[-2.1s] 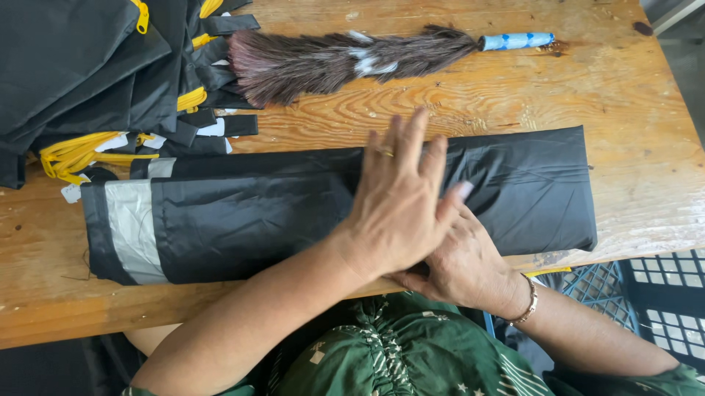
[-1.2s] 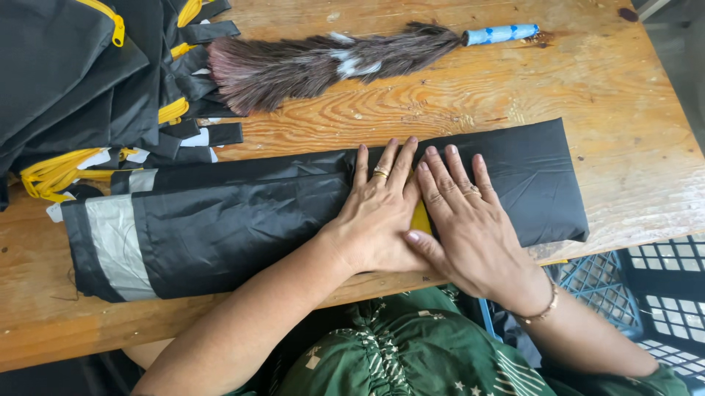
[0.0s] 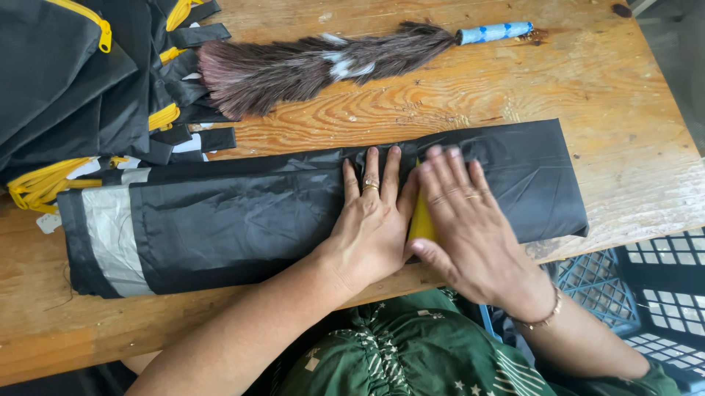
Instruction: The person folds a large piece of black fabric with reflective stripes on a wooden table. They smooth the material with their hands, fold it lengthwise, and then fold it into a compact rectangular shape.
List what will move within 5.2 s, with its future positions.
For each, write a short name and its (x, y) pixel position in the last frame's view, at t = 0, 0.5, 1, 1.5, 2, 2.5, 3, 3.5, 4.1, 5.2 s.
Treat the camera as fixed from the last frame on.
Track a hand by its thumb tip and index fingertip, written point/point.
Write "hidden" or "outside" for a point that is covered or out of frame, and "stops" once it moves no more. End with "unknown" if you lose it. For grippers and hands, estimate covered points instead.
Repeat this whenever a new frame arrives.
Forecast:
black fabric garment with reflective stripe and yellow panel: (325, 209) (318, 214) (314, 213) (312, 212) (314, 216) (317, 209) (337, 205) (374, 189) (369, 195) (367, 169)
left hand: (425, 239)/(417, 168) (411, 248)/(414, 168) (413, 247)/(410, 168) (411, 221)/(401, 165) (419, 249)/(411, 168) (419, 235)/(401, 167) (367, 240)/(374, 196) (385, 229)/(392, 207) (319, 254)/(334, 200) (380, 234)/(335, 217)
right hand: (411, 248)/(421, 167) (470, 178)/(514, 129) (434, 201)/(444, 141) (386, 242)/(388, 163) (477, 169)/(496, 116) (394, 230)/(401, 162) (389, 224)/(402, 161) (419, 210)/(405, 192) (362, 259)/(377, 195) (400, 211)/(389, 183)

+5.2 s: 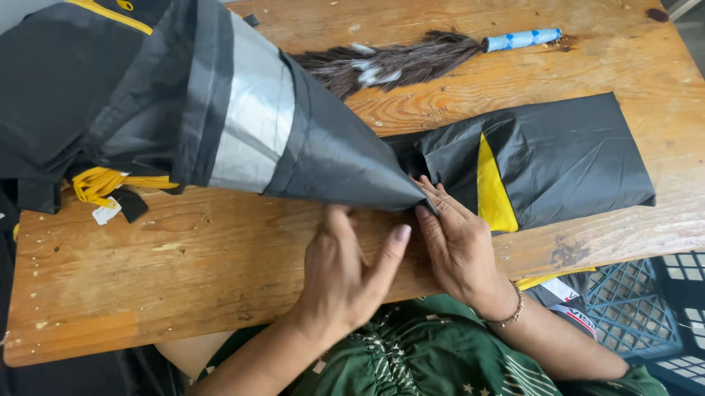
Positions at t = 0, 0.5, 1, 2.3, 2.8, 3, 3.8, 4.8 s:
black fabric garment with reflective stripe and yellow panel: (391, 171) (392, 177) (443, 171) (482, 185) (463, 185) (462, 184) (465, 175) (452, 179)
left hand: (403, 232)/(359, 216) (337, 204)/(311, 179) (424, 220)/(361, 131) (410, 179)/(404, 173) (387, 168)/(384, 156) (382, 160)/(386, 140) (460, 176)/(414, 119) (467, 247)/(438, 122)
right hand: (423, 211)/(412, 185) (364, 270)/(376, 188) (366, 279)/(367, 246) (358, 299)/(373, 279) (540, 325)/(509, 275) (463, 255)/(475, 214) (380, 273)/(397, 223) (462, 252)/(462, 166)

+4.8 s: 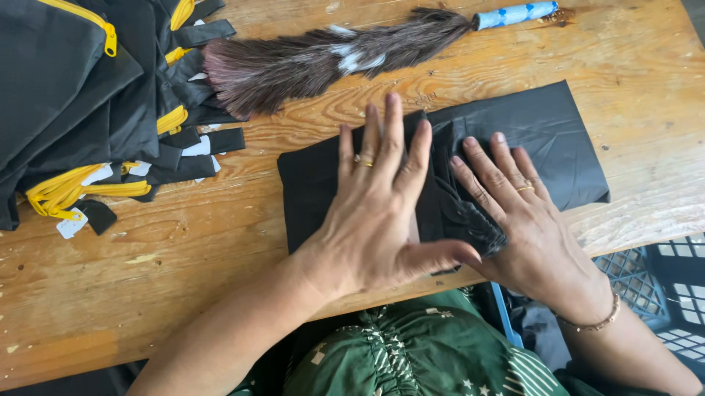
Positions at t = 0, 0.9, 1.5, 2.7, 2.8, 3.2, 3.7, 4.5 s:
black fabric garment with reflective stripe and yellow panel: (443, 178) (459, 165) (421, 162) (415, 165) (413, 170) (410, 171) (394, 165) (387, 165)
left hand: (461, 258)/(427, 117) (452, 213)/(395, 107) (418, 142)/(384, 122) (286, 79)/(342, 78) (273, 79)/(341, 102) (333, 120)/(337, 113) (326, 137)/(319, 107) (414, 177)/(378, 90)
right hand: (456, 251)/(454, 162) (622, 139)/(602, 101) (433, 222)/(406, 188) (397, 240)/(364, 176) (385, 239)/(360, 180) (376, 240)/(355, 182) (370, 259)/(340, 205) (430, 230)/(407, 158)

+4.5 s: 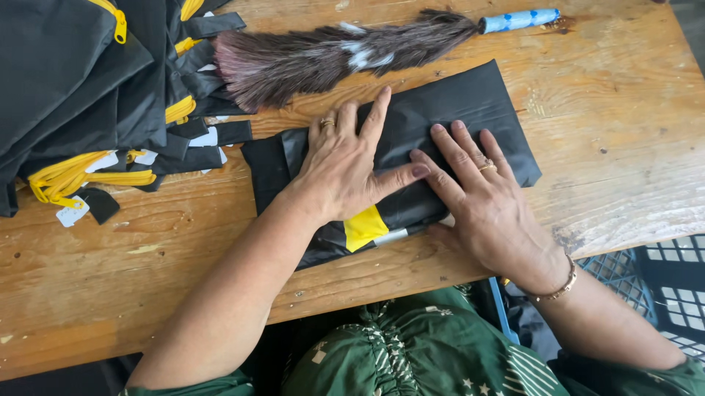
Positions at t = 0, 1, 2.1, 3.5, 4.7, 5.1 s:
black fabric garment with reflective stripe and yellow panel: (394, 160) (392, 155) (387, 153) (385, 154) (379, 161) (379, 160)
left hand: (422, 170)/(387, 85) (379, 235)/(394, 132) (372, 227)/(383, 143) (410, 169)/(384, 114) (434, 194)/(359, 111) (430, 213)/(359, 111)
right hand: (434, 225)/(416, 152) (414, 227)/(398, 163) (391, 225)/(395, 166) (421, 211)/(408, 179) (367, 98)/(392, 101) (364, 108)/(392, 103)

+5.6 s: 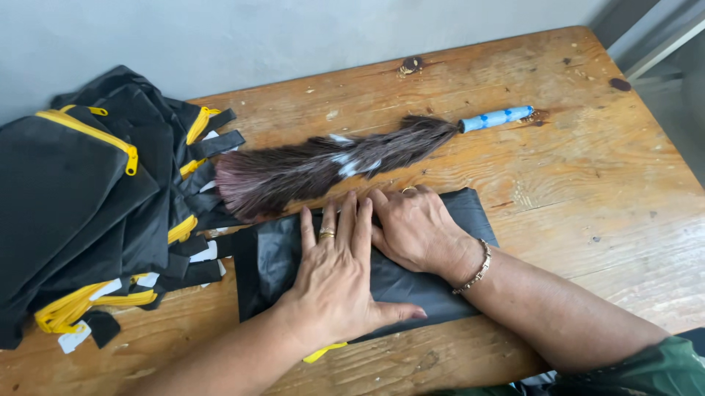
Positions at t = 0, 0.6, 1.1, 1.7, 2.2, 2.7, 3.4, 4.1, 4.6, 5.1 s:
black fabric garment with reflective stripe and yellow panel: (374, 270) (367, 270) (363, 270) (360, 274) (365, 275) (366, 277) (363, 279) stops
left hand: (424, 318)/(365, 199) (415, 299)/(343, 195) (410, 296)/(342, 199) (420, 302)/(348, 226) (422, 298)/(352, 212) (415, 299)/(354, 202) (404, 298)/(347, 210) (406, 287)/(343, 210) (380, 272)/(355, 208) (345, 261)/(325, 225)
right hand: (360, 220)/(382, 214) (384, 200)/(398, 198) (360, 222)/(360, 209) (318, 214)/(305, 195) (335, 225)/(338, 216) (375, 235)/(365, 191) (359, 321)/(356, 235) (381, 274)/(377, 208) (335, 308)/(325, 233) (352, 312)/(336, 229)

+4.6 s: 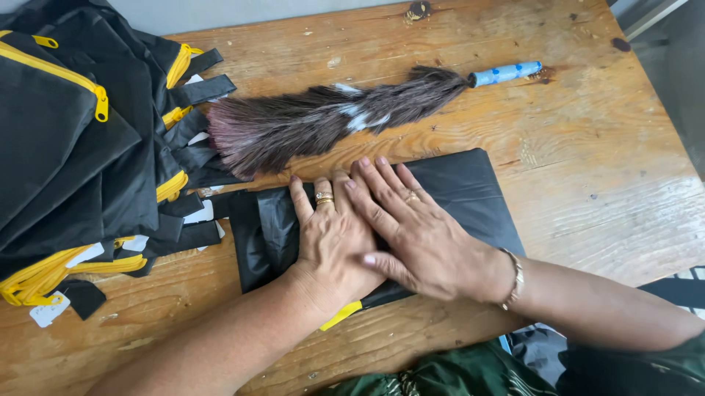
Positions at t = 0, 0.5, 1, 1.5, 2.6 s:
black fabric garment with reflective stripe and yellow panel: (377, 233) (382, 236) (377, 239) (375, 240) (372, 213)
left hand: (394, 230)/(369, 162) (364, 217)/(338, 179) (322, 205)/(285, 204) (334, 194)/(306, 205) (321, 174)/(285, 185)
right hand: (362, 263)/(347, 185) (377, 268)/(358, 181) (373, 279)/(351, 190) (371, 278)/(351, 191) (379, 270)/(341, 251)

